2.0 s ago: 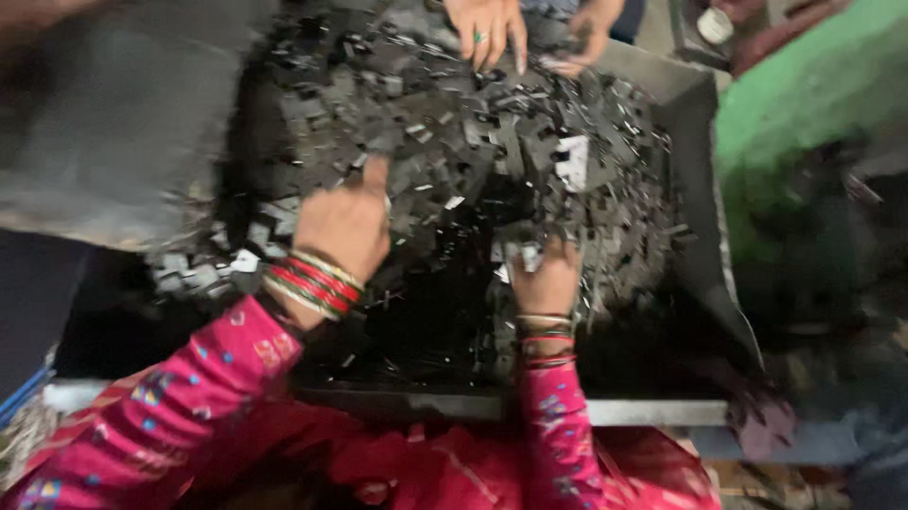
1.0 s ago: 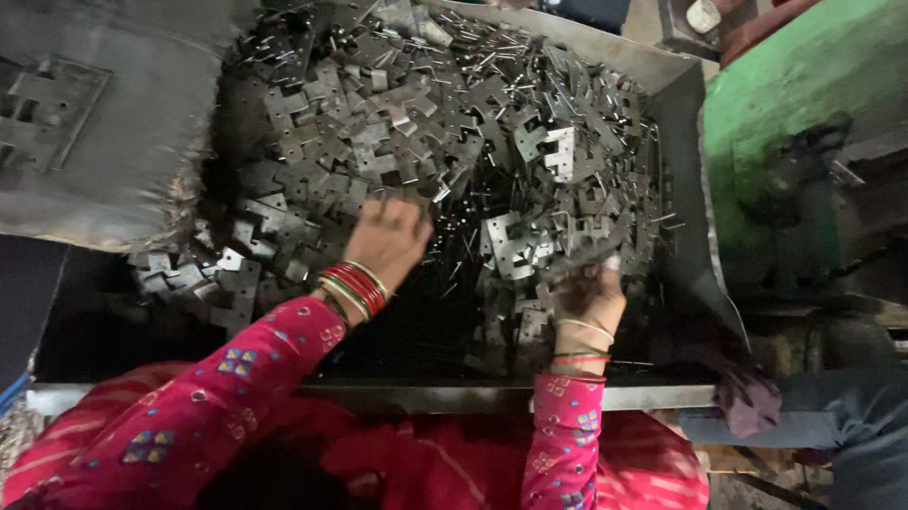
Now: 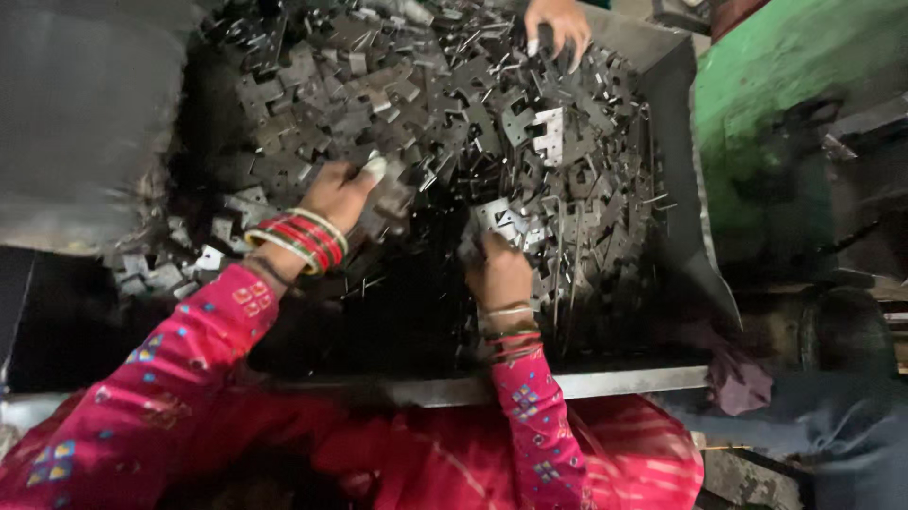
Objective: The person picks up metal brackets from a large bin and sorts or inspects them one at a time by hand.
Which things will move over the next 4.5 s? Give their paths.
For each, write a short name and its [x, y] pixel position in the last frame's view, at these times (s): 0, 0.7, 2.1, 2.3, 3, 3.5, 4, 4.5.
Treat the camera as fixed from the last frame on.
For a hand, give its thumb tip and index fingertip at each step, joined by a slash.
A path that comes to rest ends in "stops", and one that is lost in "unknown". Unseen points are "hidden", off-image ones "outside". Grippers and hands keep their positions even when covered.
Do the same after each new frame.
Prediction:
notched metal hinge plate: [475, 238] [510, 260] hidden hidden hidden hidden hidden hidden
notched metal hinge plate: [380, 201] [413, 224] hidden hidden hidden hidden hidden hidden
notched metal hinge plate: hidden hidden [561, 262] [466, 261] [508, 259] [456, 261] [66, 92] [23, 108]
notched metal hinge plate: hidden hidden hidden hidden [379, 197] [424, 236] [227, 178] outside
notched metal hinge plate: hidden hidden hidden hidden hidden hidden [521, 231] [562, 262]
left hand: [382, 168]/[380, 180] [428, 224]/[427, 209] [361, 230]/[361, 203] [395, 226]/[379, 171] [366, 161]/[379, 164] [409, 263]/[404, 244] [36, 89]/outside [362, 238]/[360, 229]
right hand: [461, 253]/[475, 239] [540, 246]/[515, 235] [593, 241]/[558, 224] [438, 282]/[450, 262] [474, 265]/[480, 244] [451, 275]/[458, 253] [527, 234]/[543, 217] [590, 265]/[585, 242]

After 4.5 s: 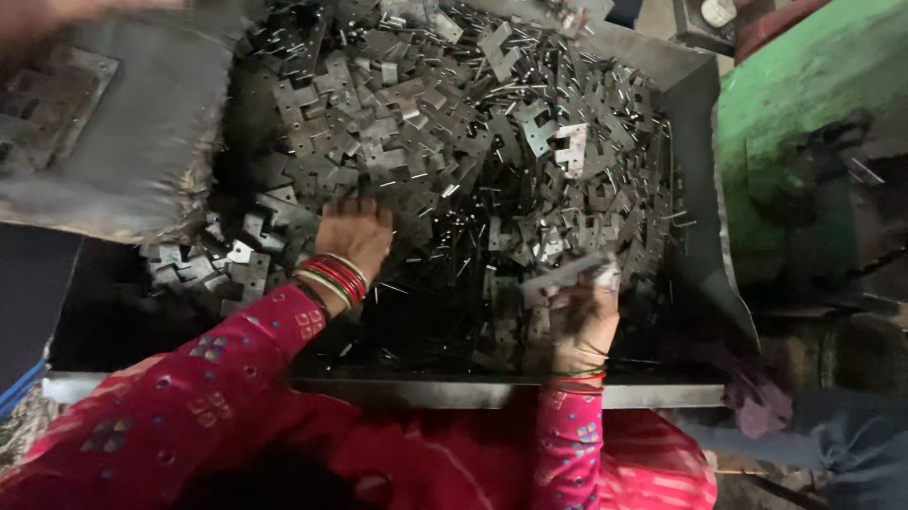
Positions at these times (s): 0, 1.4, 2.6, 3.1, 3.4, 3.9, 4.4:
notched metal hinge plate: [570, 273] [518, 284] [488, 290] [90, 109] [74, 126] stops
notched metal hinge plate: hidden [435, 231] [468, 267] [226, 186] [22, 117] stops
notched metal hinge plate: hidden hidden hidden [499, 301] [514, 303] [550, 328] [392, 311]
left hand: [376, 242]/[374, 234] [429, 219]/[430, 209] [443, 298]/[441, 264] [54, 92]/[48, 122] [311, 199]/[290, 195] [358, 259]/[350, 242] [396, 216]/[371, 196]
right hand: [598, 278]/[593, 256] [486, 290]/[492, 278] [483, 300]/[477, 283] [491, 314]/[513, 302] [509, 302]/[521, 286] [547, 321]/[535, 293] [392, 326]/[399, 314]

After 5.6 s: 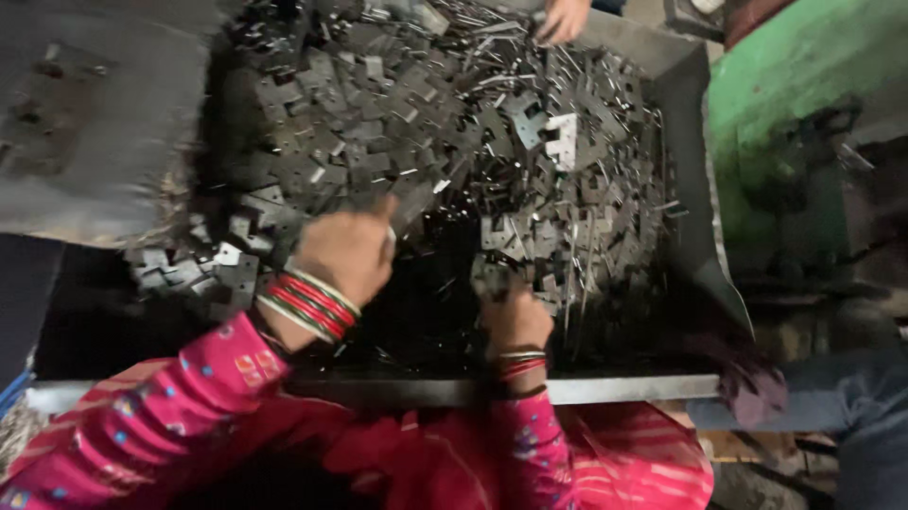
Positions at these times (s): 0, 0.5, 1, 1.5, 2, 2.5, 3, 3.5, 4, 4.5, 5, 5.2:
notched metal hinge plate: [411, 205] [79, 94] [85, 111] [85, 111] [85, 111] [85, 111] hidden hidden hidden hidden hidden hidden
notched metal hinge plate: [380, 201] [33, 76] [34, 109] [34, 109] [34, 109] hidden hidden hidden hidden hidden hidden hidden
notched metal hinge plate: hidden [502, 285] [544, 268] [405, 303] [388, 303] [497, 305] [351, 170] [233, 146] [69, 113] stops
notched metal hinge plate: hidden hidden hidden hidden [339, 233] [423, 232] [320, 160] outside outside outside hidden hidden
notched metal hinge plate: hidden hidden hidden hidden hidden hidden hidden [487, 277] [567, 308] [401, 315] [439, 310] [534, 283]
notched metal hinge plate: hidden hidden hidden hidden hidden hidden hidden hidden hidden [344, 173] [403, 255] [397, 233]
left hand: [386, 238]/[384, 214] outside [324, 234]/[312, 219] [317, 213]/[314, 205] [333, 244]/[317, 220] [428, 242]/[425, 221] [316, 205]/[312, 201] [151, 103]/[69, 41] [337, 227]/[333, 219] [349, 178]/[330, 156] [394, 260]/[385, 246] [385, 239]/[384, 228]
right hand: [472, 286]/[501, 281] [493, 293]/[511, 291] [559, 302]/[563, 271] [409, 309]/[416, 295] [401, 314]/[404, 310] [516, 289]/[497, 275] [451, 296]/[477, 278] [477, 289]/[490, 276] [563, 327]/[564, 297] [412, 327]/[405, 304] [428, 320]/[428, 298] [516, 287]/[515, 269]

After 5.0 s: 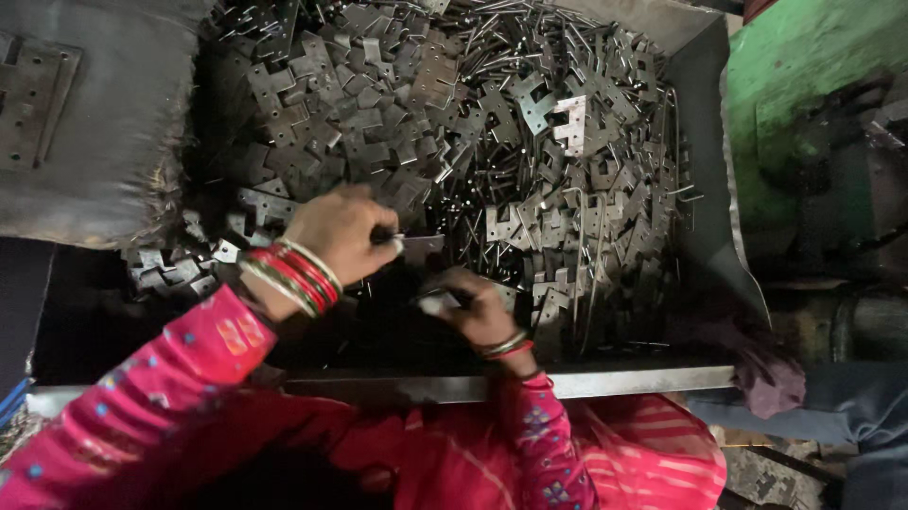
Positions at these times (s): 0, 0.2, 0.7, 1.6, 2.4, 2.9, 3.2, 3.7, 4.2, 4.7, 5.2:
notched metal hinge plate: [443, 297] [540, 270] [492, 284] [464, 280] [473, 286] [428, 254] [360, 155] hidden hidden hidden hidden
notched metal hinge plate: [404, 244] [397, 221] [417, 235] [398, 219] [448, 258] [401, 228] [321, 154] outside hidden hidden hidden
notched metal hinge plate: hidden hidden hidden hidden hidden hidden [502, 295] [501, 322] [611, 300] [490, 262] [563, 277]
left hand: [395, 248]/[386, 234] [385, 226]/[384, 215] [410, 230]/[428, 207] [398, 260]/[395, 223] [441, 263]/[431, 240] [412, 243]/[418, 244] [327, 197]/[326, 179] [102, 86]/[31, 47] [378, 246]/[366, 226] [387, 231]/[370, 192] [357, 164]/[361, 162]
right hand: [432, 308]/[431, 286] [521, 273]/[520, 255] [492, 265]/[469, 259] [453, 273]/[441, 265] [454, 288]/[461, 269] [485, 295]/[511, 284] [490, 305]/[519, 285] [490, 324]/[494, 312] [609, 315]/[616, 287] [491, 275]/[497, 260] [572, 259]/[564, 248]

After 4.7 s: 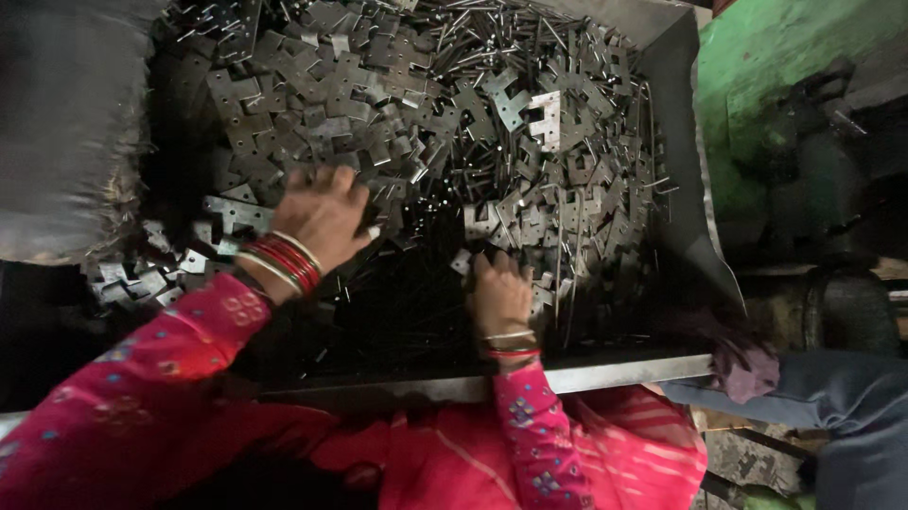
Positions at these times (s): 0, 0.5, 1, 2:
notched metal hinge plate: [475, 264] [547, 278] [438, 262] outside
notched metal hinge plate: hidden [337, 204] [396, 250] outside
left hand: [368, 236]/[348, 197] [330, 171]/[336, 167] [386, 261]/[389, 223] [381, 233]/[387, 202]
right hand: [477, 276]/[482, 261] [556, 258]/[548, 247] [439, 274]/[441, 248] [599, 259]/[562, 239]

